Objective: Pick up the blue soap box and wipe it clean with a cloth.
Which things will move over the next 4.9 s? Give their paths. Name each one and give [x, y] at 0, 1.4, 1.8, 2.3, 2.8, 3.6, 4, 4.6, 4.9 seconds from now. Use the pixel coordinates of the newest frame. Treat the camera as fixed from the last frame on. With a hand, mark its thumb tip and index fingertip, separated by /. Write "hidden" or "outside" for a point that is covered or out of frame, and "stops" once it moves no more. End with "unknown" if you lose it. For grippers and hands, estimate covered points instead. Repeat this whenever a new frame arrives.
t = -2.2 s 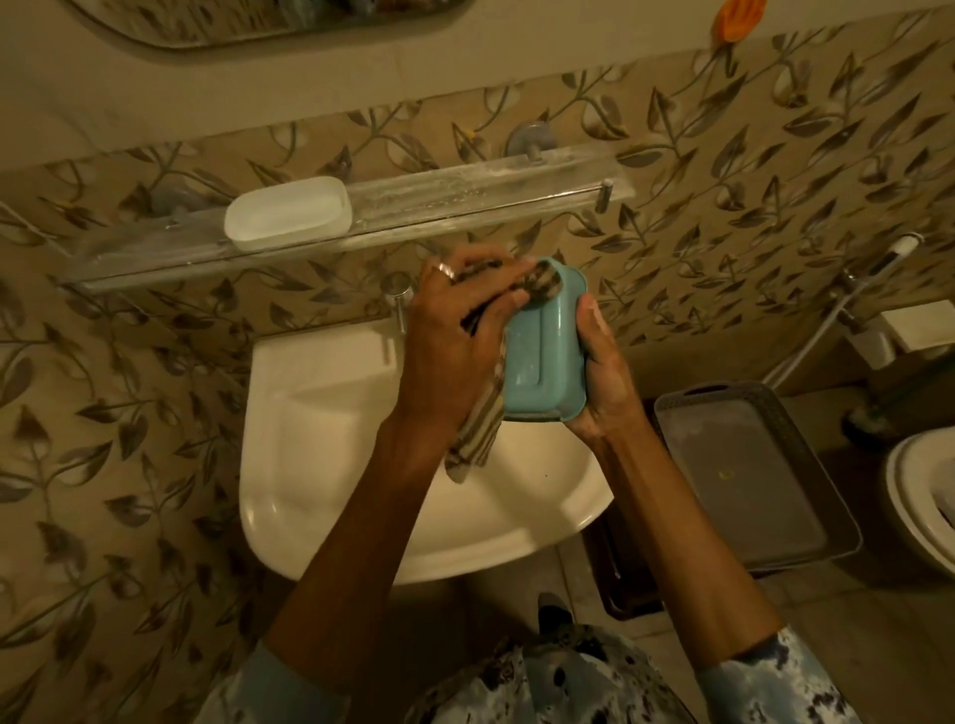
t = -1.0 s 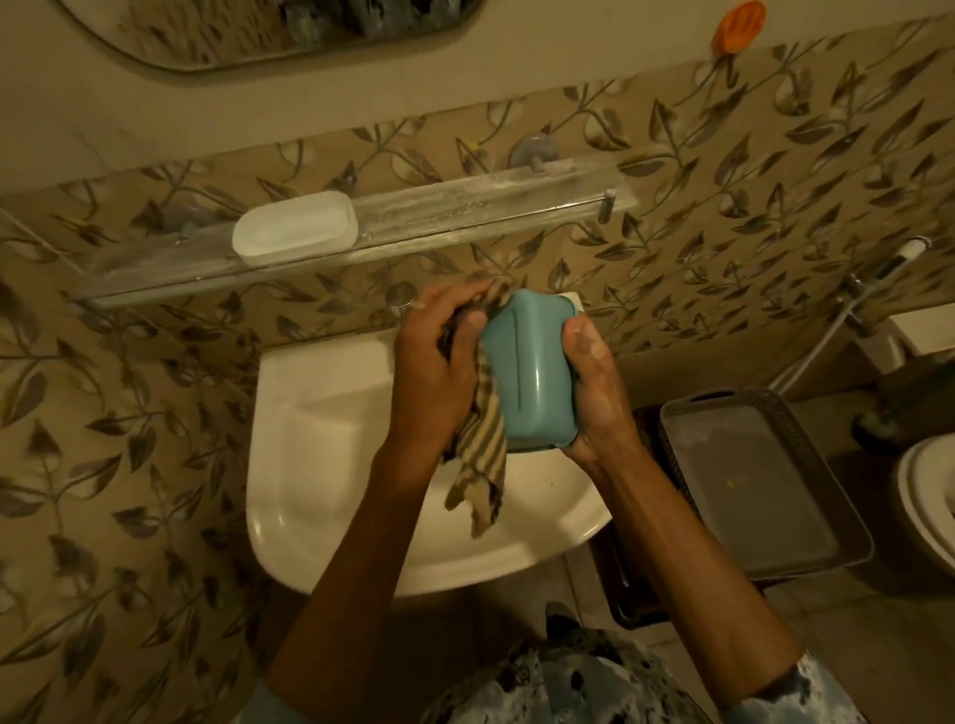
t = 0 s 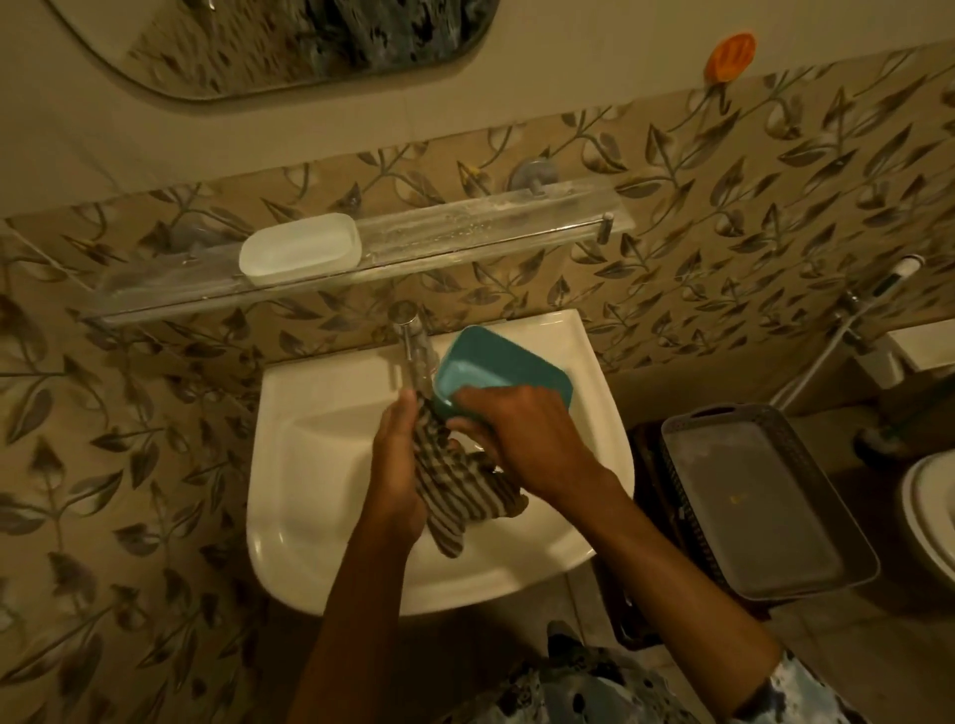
blue soap box: [504, 373] [540, 427] [520, 413] [557, 452] [574, 403] [537, 350] [534, 366] [527, 375] [520, 396]
checked cloth: [455, 481] [515, 408] [555, 449] [556, 464] [544, 404] [546, 401] [505, 408] [517, 436] [480, 380]
left hand: [418, 385]/[436, 394] [533, 425]/[500, 397] [559, 466]/[575, 447] [549, 474]/[542, 452] [530, 360]/[540, 361] [538, 400]/[559, 367] [508, 369]/[527, 359] [540, 412]/[561, 391] [480, 358]/[511, 351]
right hand: [451, 418]/[448, 406] [563, 404]/[542, 405] [567, 401]/[552, 403] [579, 432]/[577, 422] [597, 399]/[597, 379] [561, 335]/[526, 331] [540, 358]/[524, 330] [541, 350]/[513, 340] [522, 377]/[504, 353]

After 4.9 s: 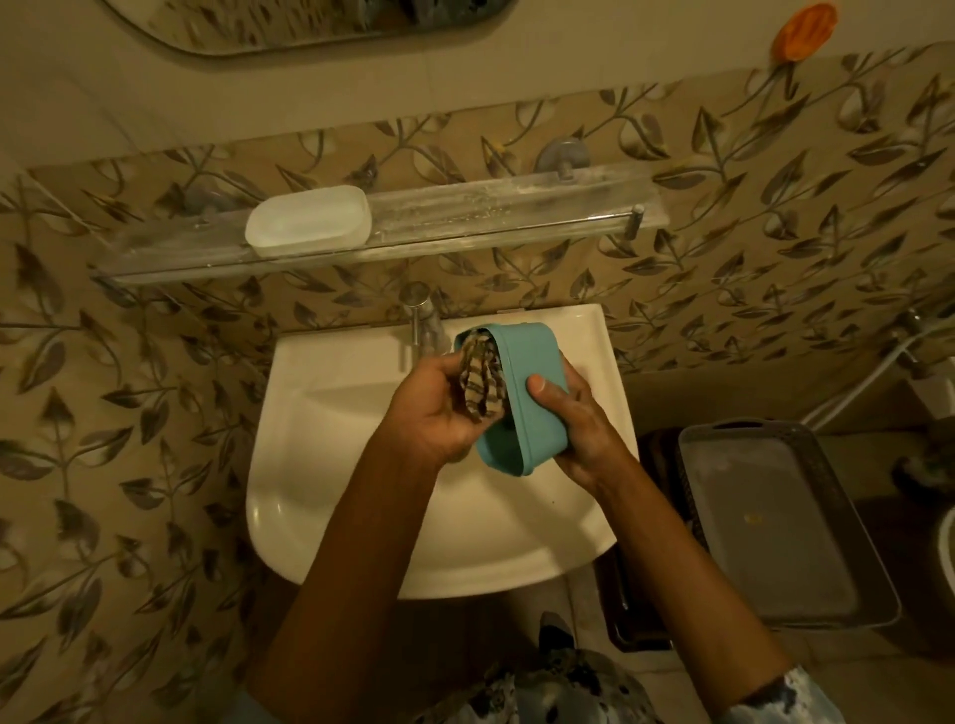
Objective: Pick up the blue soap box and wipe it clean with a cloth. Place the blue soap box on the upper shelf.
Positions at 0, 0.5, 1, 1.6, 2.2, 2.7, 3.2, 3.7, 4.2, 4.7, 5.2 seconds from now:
blue soap box: [519, 397] [540, 429] [564, 397] [551, 431] [543, 420] [542, 403] [554, 396] [533, 406] [444, 330] [418, 161] [427, 183]
checked cloth: [480, 376] [498, 386] [559, 463] [525, 438] [497, 394] [543, 455] [360, 396] [383, 328] [338, 331] stops
left hand: [482, 353]/[517, 348] [511, 369]/[540, 366] [538, 458]/[599, 425] [512, 465]/[544, 424] [494, 365]/[526, 367] [543, 475]/[567, 423] [362, 382]/[360, 369] [372, 340]/[373, 331] [423, 381]/[392, 344] [380, 199]/[319, 138] [397, 212]/[357, 158]
right hand: [521, 379]/[510, 348] [538, 416]/[535, 372] [587, 369]/[549, 375] [553, 391]/[533, 403] [545, 394]/[519, 387] [563, 373]/[535, 380] [565, 374]/[549, 362] [553, 385]/[530, 367] [460, 355]/[492, 284] [445, 208]/[472, 119] [460, 217]/[465, 161]

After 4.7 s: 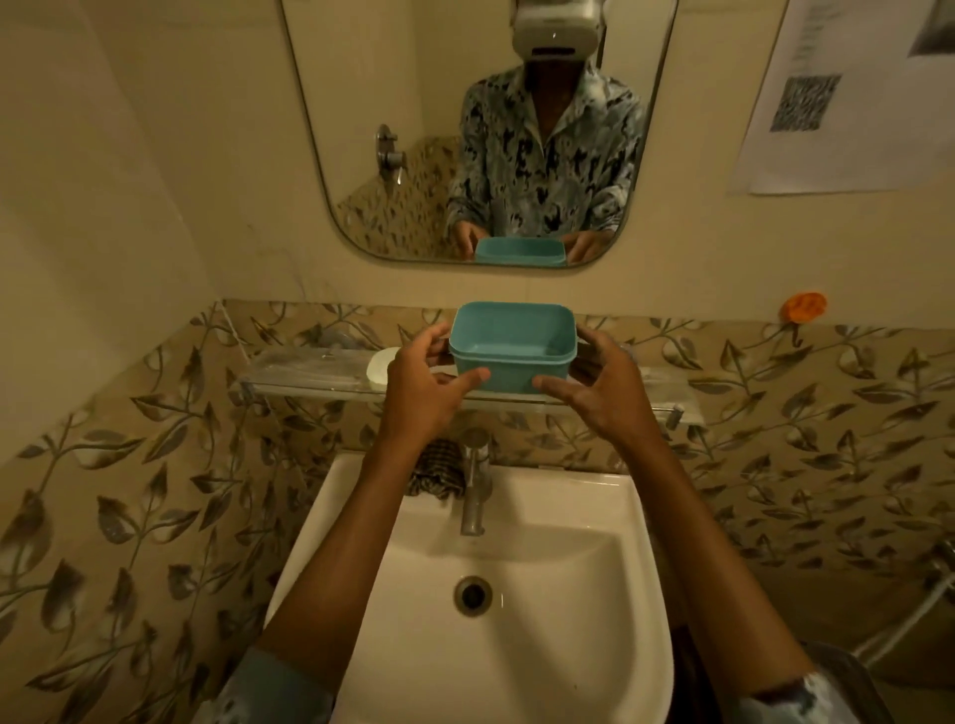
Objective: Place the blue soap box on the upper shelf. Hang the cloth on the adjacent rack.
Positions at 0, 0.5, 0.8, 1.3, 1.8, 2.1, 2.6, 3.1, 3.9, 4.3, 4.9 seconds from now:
blue soap box: [513, 345] [512, 358] stops
checked cloth: [437, 469] [437, 469] [437, 469] [437, 469] [447, 442] [424, 449] [265, 546] outside outside outside outside
left hand: [487, 370]/[452, 321] [490, 377]/[468, 335] [488, 389]/[463, 345] [422, 490]/[421, 484] [449, 479]/[447, 463] [399, 438]/[406, 449] [390, 422]/[418, 436] [474, 487]/[487, 520] outside/[745, 671] [884, 653]/[901, 643] [949, 573]/[930, 576]
right hand: [533, 384]/[561, 327] [537, 388]/[547, 350] [533, 398]/[543, 358] [512, 489]/[520, 473] [515, 571]/[522, 553] [496, 526]/[500, 515] [424, 502]/[412, 496] [504, 577]/[519, 545] [883, 628]/[869, 625] outside [940, 669]/[940, 642]

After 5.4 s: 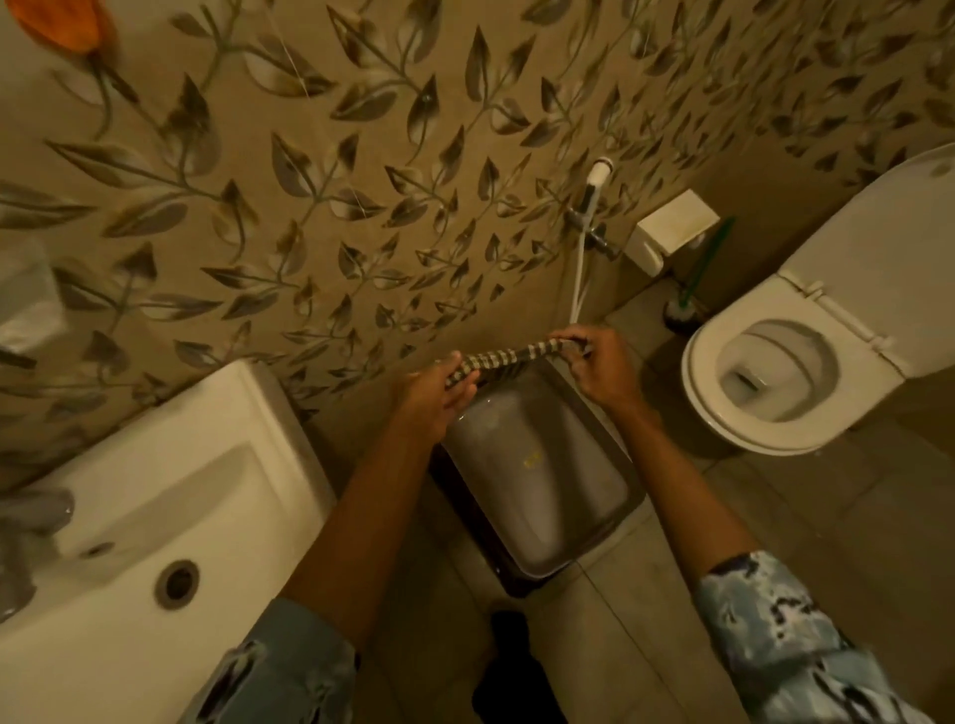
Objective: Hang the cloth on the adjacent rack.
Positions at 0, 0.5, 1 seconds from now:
checked cloth: [507, 361] [516, 386] [526, 452]
left hand: [462, 357]/[463, 361] [480, 399]/[479, 405] [550, 521]/[550, 517]
right hand: [561, 345]/[546, 340] [551, 356]/[534, 359] [598, 465]/[590, 475]

